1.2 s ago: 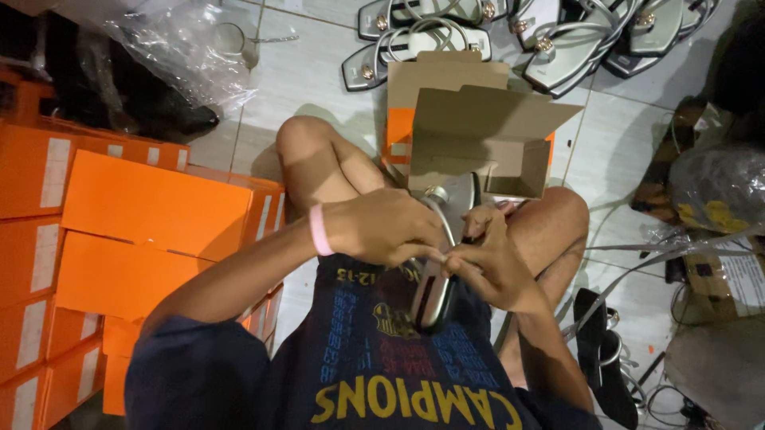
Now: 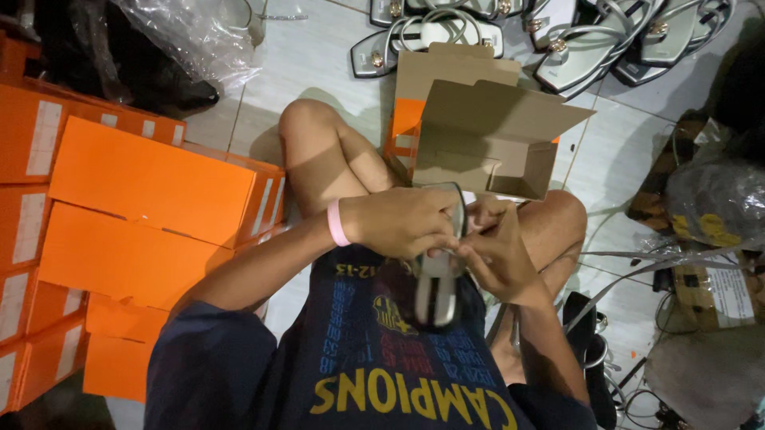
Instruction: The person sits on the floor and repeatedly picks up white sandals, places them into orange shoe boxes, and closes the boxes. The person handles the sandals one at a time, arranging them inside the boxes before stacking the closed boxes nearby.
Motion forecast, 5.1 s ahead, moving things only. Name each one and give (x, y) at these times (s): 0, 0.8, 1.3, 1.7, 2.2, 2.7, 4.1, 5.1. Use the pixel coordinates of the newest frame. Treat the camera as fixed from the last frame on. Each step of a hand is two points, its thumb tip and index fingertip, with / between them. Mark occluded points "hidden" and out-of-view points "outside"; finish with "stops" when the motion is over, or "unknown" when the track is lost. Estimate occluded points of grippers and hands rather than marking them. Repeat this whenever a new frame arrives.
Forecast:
white strappy sandal with gold ornament: (440, 253) (428, 258) (430, 225) (417, 242) (421, 216) (415, 199) (445, 248) (510, 195)
white strappy sandal with gold ornament: hidden hidden hidden hidden (425, 221) (425, 221) (425, 221) (408, 223)
left hand: (448, 251)/(441, 248) (416, 247)/(416, 249) (446, 242)/(444, 244) (425, 252)/(424, 253) (427, 257)/(422, 250) (395, 247)/(396, 238) (398, 244)/(400, 244) (370, 252)/(374, 202)
right hand: (459, 249)/(453, 249) (467, 271)/(464, 266) (460, 244)/(459, 250) (486, 266)/(482, 269) (457, 256)/(466, 260) (462, 274)/(459, 268) (451, 276)/(452, 281) (538, 209)/(525, 182)

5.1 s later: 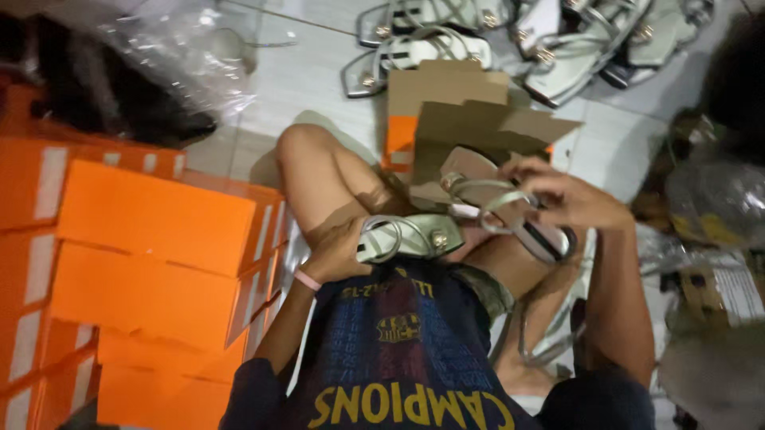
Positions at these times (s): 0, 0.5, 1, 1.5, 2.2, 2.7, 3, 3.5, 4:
white strappy sandal with gold ornament: (504, 205) (471, 182) (458, 173) stops
white strappy sandal with gold ornament: (406, 238) (416, 179) (410, 182) (408, 210) (406, 229) (416, 234) (419, 234) (425, 232) (428, 226)
left hand: (371, 267)/(372, 217) (404, 228)/(369, 175) (409, 225)/(378, 178) (389, 206)/(392, 198) (408, 231)/(406, 219) (403, 218)/(405, 218) (407, 223)/(408, 220) (414, 222)/(417, 219) (418, 248)/(397, 212)
right hand: (533, 217)/(519, 192) (487, 188)/(500, 169) (437, 205)/(431, 195) (445, 212)/(438, 207) (440, 230)/(434, 223) (437, 224)/(431, 224) (441, 221)/(433, 223) (448, 220)/(437, 216) (460, 213)/(449, 206)

